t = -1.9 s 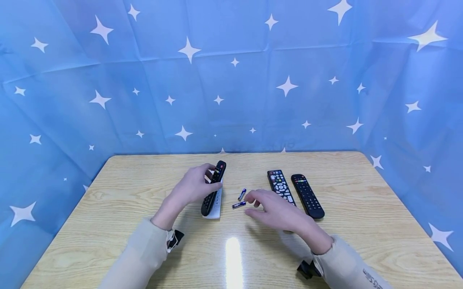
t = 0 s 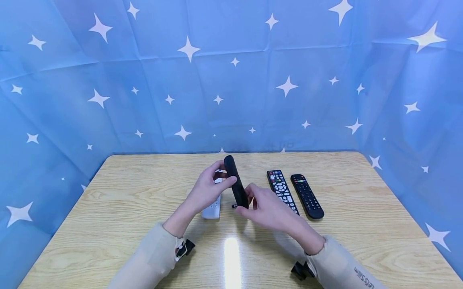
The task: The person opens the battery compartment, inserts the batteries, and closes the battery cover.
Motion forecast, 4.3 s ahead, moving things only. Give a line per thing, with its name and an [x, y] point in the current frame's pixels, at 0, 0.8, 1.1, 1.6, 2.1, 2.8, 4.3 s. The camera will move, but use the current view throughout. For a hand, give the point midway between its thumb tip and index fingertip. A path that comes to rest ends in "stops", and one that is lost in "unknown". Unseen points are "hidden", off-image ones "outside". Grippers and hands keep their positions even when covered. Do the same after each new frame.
left hand: [240, 172] [234, 167] [232, 166] stops
right hand: [245, 204] [247, 198] [246, 191] [243, 193] [241, 194] [243, 198] [247, 188]

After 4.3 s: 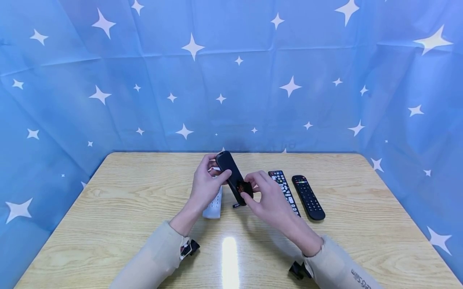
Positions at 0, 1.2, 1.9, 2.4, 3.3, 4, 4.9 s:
black remote control: [234, 178] [223, 176] stops
black battery cover: [247, 189] [253, 209] [253, 209] [257, 211] stops
blue battery: [237, 206] [237, 206] [237, 206] [237, 206] [239, 207] [244, 199] [236, 191]
left hand: [232, 164] [222, 163] stops
right hand: [250, 188] [255, 211] [256, 212] [251, 207] [249, 211] [252, 202] [243, 195]

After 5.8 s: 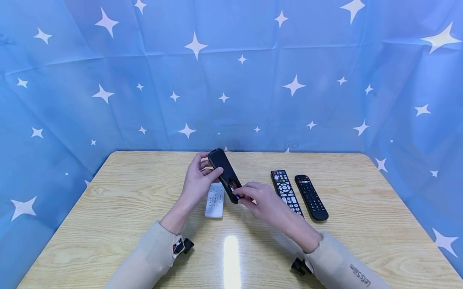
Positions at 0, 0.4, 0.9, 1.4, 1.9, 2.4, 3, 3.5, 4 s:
right hand: [241, 199] [243, 189] [244, 184] [241, 188] [249, 183] [248, 190] [249, 197] [251, 194] [248, 187]

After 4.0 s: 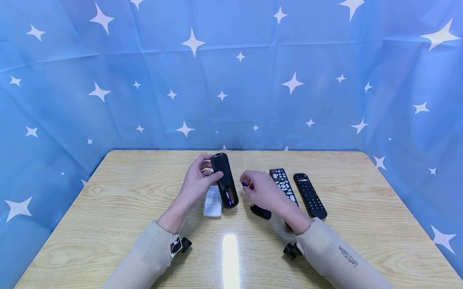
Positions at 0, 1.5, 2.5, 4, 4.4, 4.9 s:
blue battery: [245, 184] [235, 192] [237, 195] stops
right hand: [247, 186] [239, 191] [241, 185] [239, 188] [240, 187] [254, 197]

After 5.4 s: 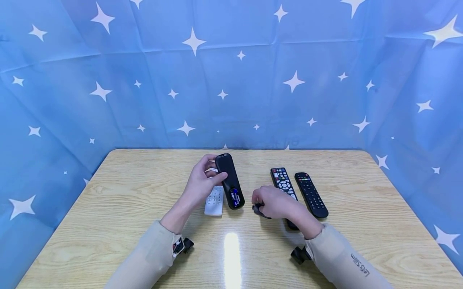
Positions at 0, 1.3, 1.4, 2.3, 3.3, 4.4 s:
black battery cover: [260, 211] [258, 213] [256, 212] [250, 205] [241, 203] [239, 201]
right hand: [262, 207] [259, 206] [258, 206] [253, 199] [247, 198] [244, 196]

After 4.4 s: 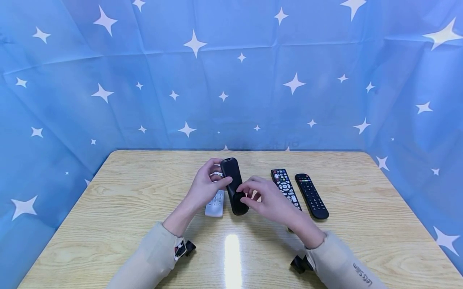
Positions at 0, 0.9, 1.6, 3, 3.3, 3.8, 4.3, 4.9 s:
black remote control: [234, 186] [236, 185] [237, 178] [215, 173] [207, 175] [197, 184] [192, 190] [191, 192]
black battery cover: [239, 201] [241, 199] [246, 191] hidden hidden hidden hidden hidden
left hand: [235, 170] [235, 172] [236, 171] [222, 168] [215, 169] [206, 178] [201, 183] [200, 186]
right hand: [245, 197] [246, 187] [248, 188] [259, 188] [263, 189] [266, 193] stops

